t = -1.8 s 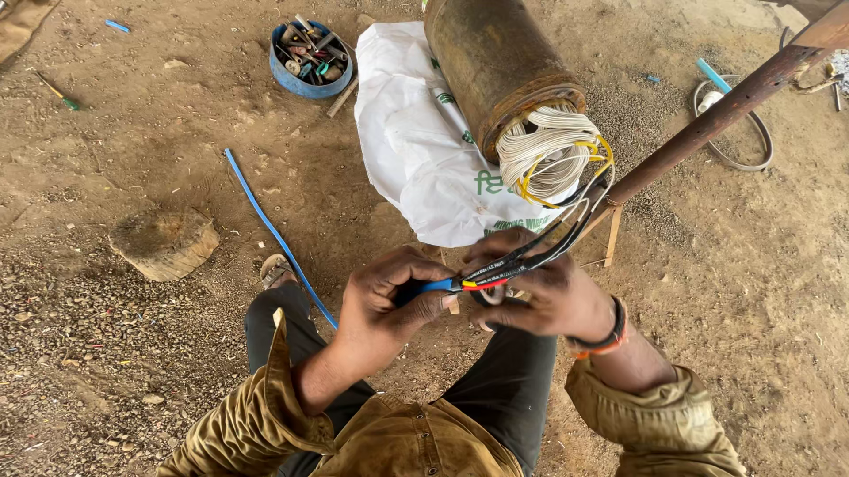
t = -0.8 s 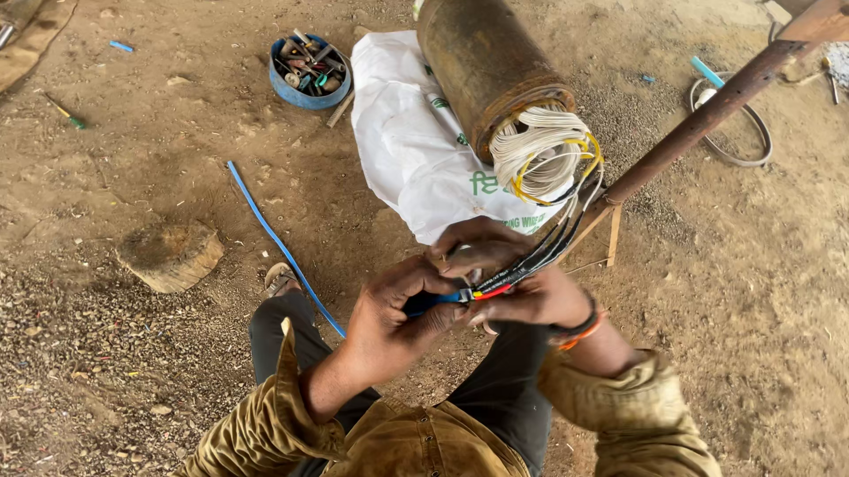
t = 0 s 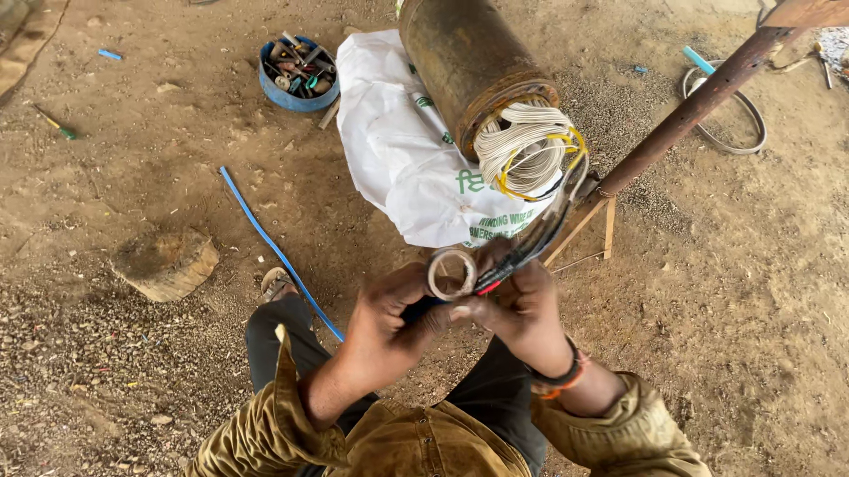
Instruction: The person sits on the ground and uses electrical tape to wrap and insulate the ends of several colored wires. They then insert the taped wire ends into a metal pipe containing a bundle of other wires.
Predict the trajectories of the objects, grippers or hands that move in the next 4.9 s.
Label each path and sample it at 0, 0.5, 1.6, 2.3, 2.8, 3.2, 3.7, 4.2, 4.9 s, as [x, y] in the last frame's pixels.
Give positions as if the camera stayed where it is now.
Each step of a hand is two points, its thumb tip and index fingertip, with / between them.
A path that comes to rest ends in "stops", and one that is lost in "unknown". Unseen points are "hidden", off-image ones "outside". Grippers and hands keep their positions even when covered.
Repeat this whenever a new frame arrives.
black electrical tape roll: [451, 274] [439, 262] [459, 291] [388, 221] [446, 253] [468, 283] [439, 277] [441, 224] [463, 263]
blue cable with spliced wire ends: [491, 280] [492, 268] [463, 265] [425, 230] [433, 242] [460, 257] [471, 259] [460, 247] [465, 239]
left hand: [456, 308]/[454, 290] [460, 297]/[459, 285] [438, 284]/[437, 266] [408, 245]/[416, 237] [401, 235]/[416, 226] [435, 272]/[436, 257] [443, 287]/[437, 275] [434, 267]/[428, 251] [439, 256]/[444, 239]
right hand: [461, 297]/[470, 264] [477, 296]/[463, 279] [474, 313]/[479, 297] [469, 286]/[468, 239] [444, 283]/[419, 233] [467, 324]/[447, 262] [462, 294]/[466, 267] [490, 265]/[457, 204] [465, 276]/[461, 233]

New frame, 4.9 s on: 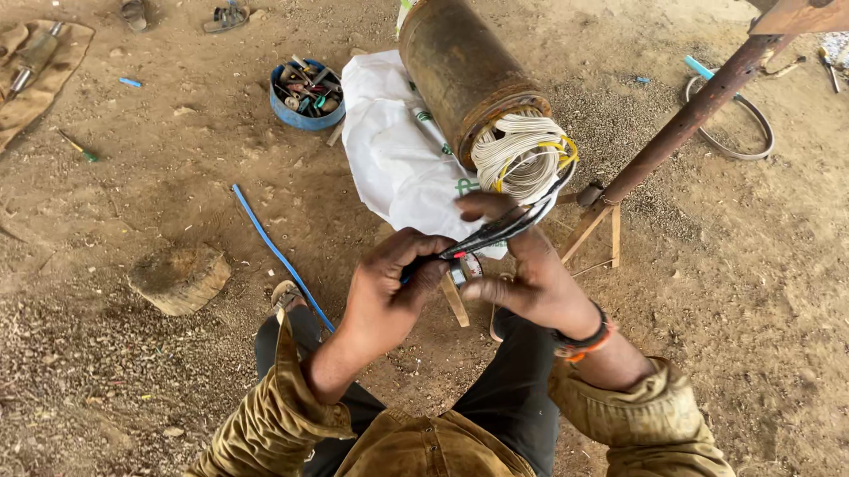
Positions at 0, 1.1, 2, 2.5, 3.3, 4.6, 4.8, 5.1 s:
black electrical tape roll: [464, 269] [444, 232] [455, 263] [453, 231] [484, 277] [470, 255] [489, 268] [492, 285]
blue cable with spliced wire ends: [467, 246] [473, 257] [482, 254] [482, 253] [479, 253] [474, 267] [480, 264] [477, 250]
left hand: [442, 264]/[446, 247] [448, 250]/[431, 272] [452, 280]/[447, 265] [460, 253]/[432, 273] [448, 272]/[449, 257] [455, 262]/[454, 273] [454, 288]/[444, 278] [452, 264]/[444, 252]
right hand: [467, 282]/[462, 240] [476, 302]/[474, 241] [532, 337]/[486, 290] [509, 233]/[496, 239] [483, 309]/[476, 262] [469, 289]/[449, 249] [485, 290]/[472, 248] [491, 323]/[483, 262]

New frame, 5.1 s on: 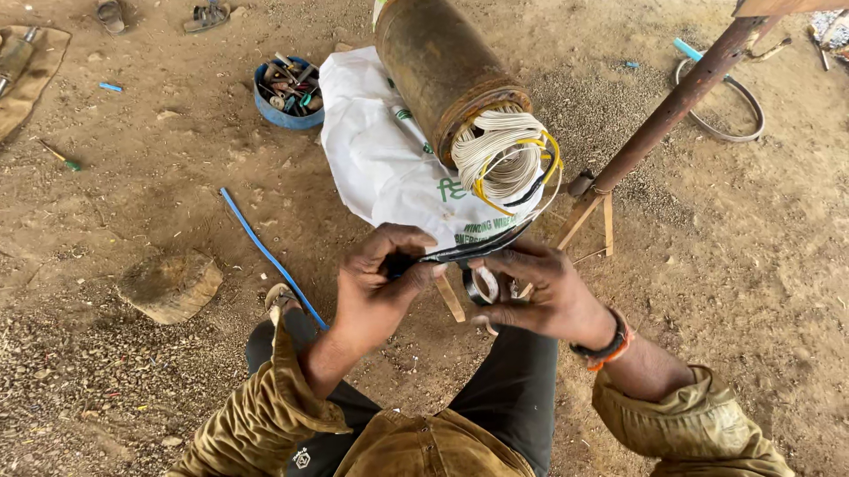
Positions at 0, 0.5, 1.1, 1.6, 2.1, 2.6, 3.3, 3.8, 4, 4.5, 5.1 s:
black electrical tape roll: [480, 285] [445, 247] [461, 247] [496, 282] [504, 307] [452, 244] [485, 274] [485, 300] [450, 265] [471, 243] [499, 298]
blue cable with spliced wire ends: [464, 250] [475, 256] [478, 252] [493, 271] [494, 265] [489, 256] [478, 253] [476, 262] [487, 251] [474, 261] [490, 256]
left hand: [439, 266]/[430, 254] [455, 269]/[438, 268] [451, 267]/[439, 266] [470, 289]/[478, 284] [469, 281]/[472, 263] [470, 277]/[463, 257] [452, 273]/[445, 264] [461, 279]/[448, 259] [461, 264]/[443, 264] [457, 241]/[446, 263] [463, 267]/[461, 255]
right hand: [481, 324]/[471, 262] [512, 328]/[485, 305] [466, 278]/[449, 237] [494, 305]/[485, 264] [498, 339]/[491, 283] [519, 305]/[505, 296] [484, 305]/[477, 253] [493, 330]/[480, 280] [508, 318]/[501, 286] [463, 281]/[456, 221] [494, 328]/[486, 279]

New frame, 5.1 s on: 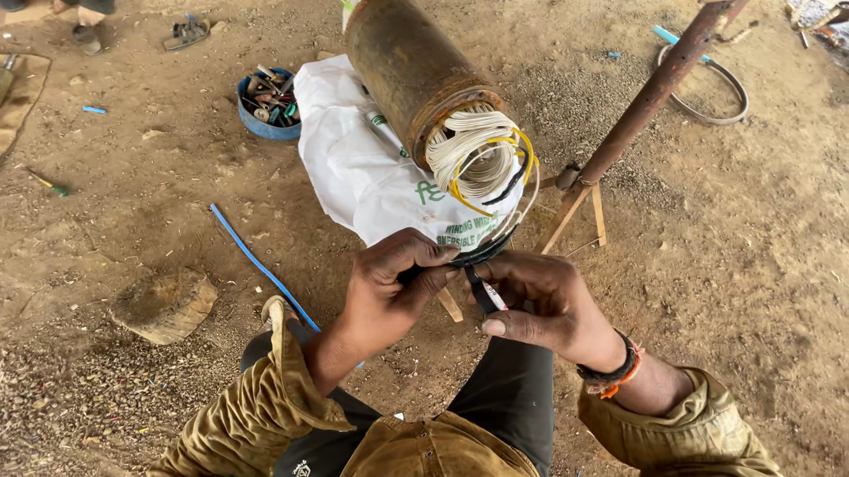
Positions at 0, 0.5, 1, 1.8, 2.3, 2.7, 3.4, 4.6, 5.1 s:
black electrical tape roll: [487, 297] [440, 219] [463, 262] [455, 223] [448, 246] [480, 269] [435, 221] [443, 190] [440, 199]
blue cable with spliced wire ends: [475, 256] [464, 243] [458, 246] [464, 240] [462, 234] [461, 236] [453, 227] [422, 222] [440, 224]
left hand: [449, 269]/[446, 256] [446, 233]/[422, 260] [439, 265]/[433, 238] [449, 230]/[423, 253] [446, 258]/[437, 240] [439, 252]/[442, 229] [440, 213]/[425, 239] [417, 238]/[418, 208] [431, 240]/[434, 207]
right hand: [483, 328]/[473, 278] [472, 272]/[471, 242] [462, 283]/[449, 239] [483, 263]/[484, 249] [460, 271]/[447, 222] [471, 299]/[463, 245] [464, 265]/[468, 214] [478, 270]/[451, 229] [439, 202]/[457, 202]

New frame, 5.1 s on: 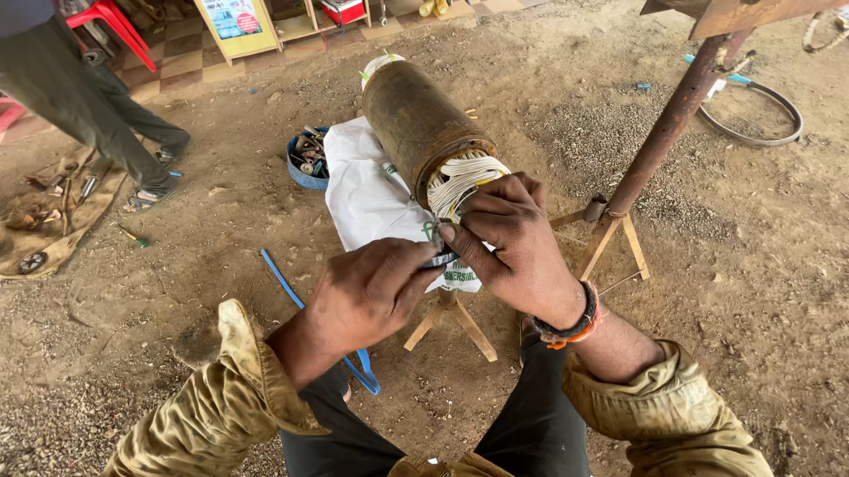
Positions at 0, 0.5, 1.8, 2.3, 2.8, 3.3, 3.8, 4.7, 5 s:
black electrical tape roll: [443, 236] [446, 262] [459, 262] [457, 235] [475, 208] [467, 243] [475, 206] [464, 246] [484, 268]
blue cable with spliced wire ends: [443, 258] [442, 241] [441, 238] [444, 226] [450, 245] [450, 230] [460, 241] [455, 233] [461, 243]
left hand: [435, 273]/[435, 243] [428, 257]/[434, 228] [446, 250]/[453, 242] [444, 257]/[441, 228] [457, 256]/[456, 235] [449, 240]/[450, 219] [462, 256]/[467, 230] [450, 245]/[454, 226] [437, 268]/[449, 238]
right hand: [442, 239]/[459, 237] [469, 245]/[462, 228] [454, 287]/[454, 256] [463, 207]/[471, 219] [455, 223]/[465, 209] [462, 255]/[471, 249] [463, 233]/[473, 203] [481, 249]/[458, 237] [497, 252]/[466, 250]

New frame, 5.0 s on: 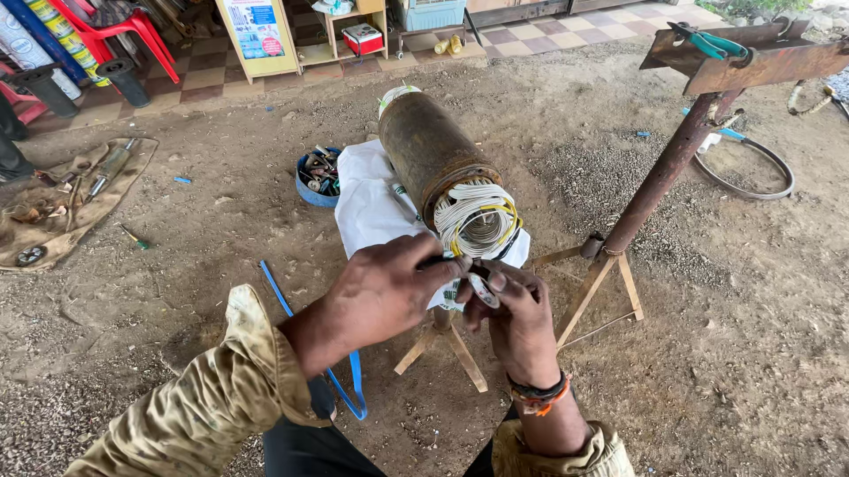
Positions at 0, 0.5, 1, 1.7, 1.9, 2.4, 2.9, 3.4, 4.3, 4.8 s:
black electrical tape roll: [483, 290] [458, 242] [457, 272] [463, 249] [456, 265] [468, 276] [497, 270] [469, 277] [469, 261] [451, 246]
blue cable with spliced wire ends: [462, 264] [463, 260] [458, 253] [454, 260] [467, 251] [455, 256] [468, 259] [459, 257] [443, 258] [456, 257]
left hand: [437, 287]/[450, 258] [426, 290]/[453, 254] [445, 267]/[454, 241] [443, 276]/[448, 250] [437, 280]/[454, 244] [443, 266]/[449, 248] [441, 275]/[441, 265] [444, 275]/[455, 246] [467, 281]/[443, 240] [455, 243]/[445, 254]
right hand: [497, 275]/[467, 271] [519, 279]/[481, 260] [470, 272]/[447, 254] [532, 260]/[481, 244] [504, 280]/[489, 263] [459, 292]/[466, 259] [523, 274]/[473, 269] [486, 267]/[471, 247] [478, 255]/[470, 242] [471, 265]/[462, 256]

